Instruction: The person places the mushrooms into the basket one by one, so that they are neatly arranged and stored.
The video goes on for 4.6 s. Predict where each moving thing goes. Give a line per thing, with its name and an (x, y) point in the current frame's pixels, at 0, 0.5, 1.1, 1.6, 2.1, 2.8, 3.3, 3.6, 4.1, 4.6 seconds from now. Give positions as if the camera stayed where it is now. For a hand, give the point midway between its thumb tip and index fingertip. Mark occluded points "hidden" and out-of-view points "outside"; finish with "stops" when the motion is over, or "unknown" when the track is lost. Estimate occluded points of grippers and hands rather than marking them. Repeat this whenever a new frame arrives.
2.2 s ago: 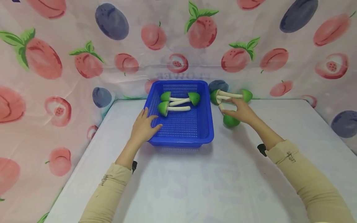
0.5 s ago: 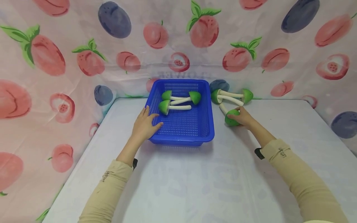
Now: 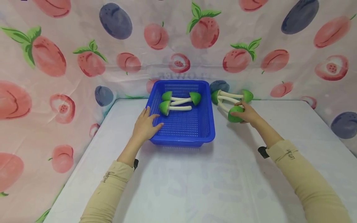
green-capped toy mushroom: (231, 112) (232, 104) (226, 100) (213, 99) (198, 102) (188, 109) stops
right hand: (234, 109) (234, 103) (229, 100) (216, 101) (203, 103) (193, 110) (191, 111) (192, 111) (193, 107) (191, 103)

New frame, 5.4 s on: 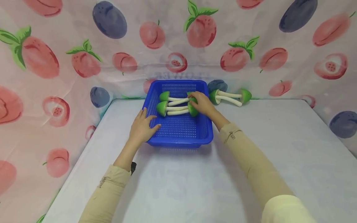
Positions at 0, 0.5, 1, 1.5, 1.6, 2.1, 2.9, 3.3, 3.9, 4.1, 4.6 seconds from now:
green-capped toy mushroom: (223, 98) (223, 98) (223, 98) (217, 99) (218, 100) (215, 105) (215, 91) (208, 86) (188, 91) (182, 91) (164, 97)
right hand: (190, 98) (214, 92) (234, 99) (233, 103) (232, 104) (229, 108) (226, 98) (218, 93) (200, 96) (194, 97) (177, 102)

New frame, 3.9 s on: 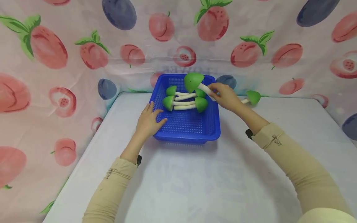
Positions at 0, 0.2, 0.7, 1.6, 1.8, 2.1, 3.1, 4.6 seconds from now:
green-capped toy mushroom: (201, 86) (194, 87) (174, 92) (176, 107) (176, 111) (178, 114) stops
right hand: (209, 92) (203, 93) (185, 97) (184, 110) (185, 112) (184, 115) (186, 106) (252, 102)

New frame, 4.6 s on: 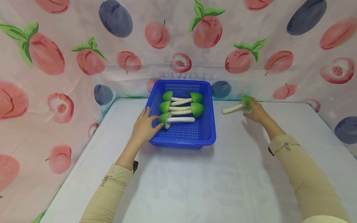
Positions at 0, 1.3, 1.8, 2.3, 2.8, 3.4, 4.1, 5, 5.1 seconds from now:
green-capped toy mushroom: (240, 106) (246, 113) (246, 116) (245, 118) (243, 102) (220, 96) (198, 105) (189, 121) (190, 122)
right hand: (247, 107) (257, 108) (255, 111) (250, 116) (247, 102) (227, 97) (204, 106) (194, 120) (194, 121)

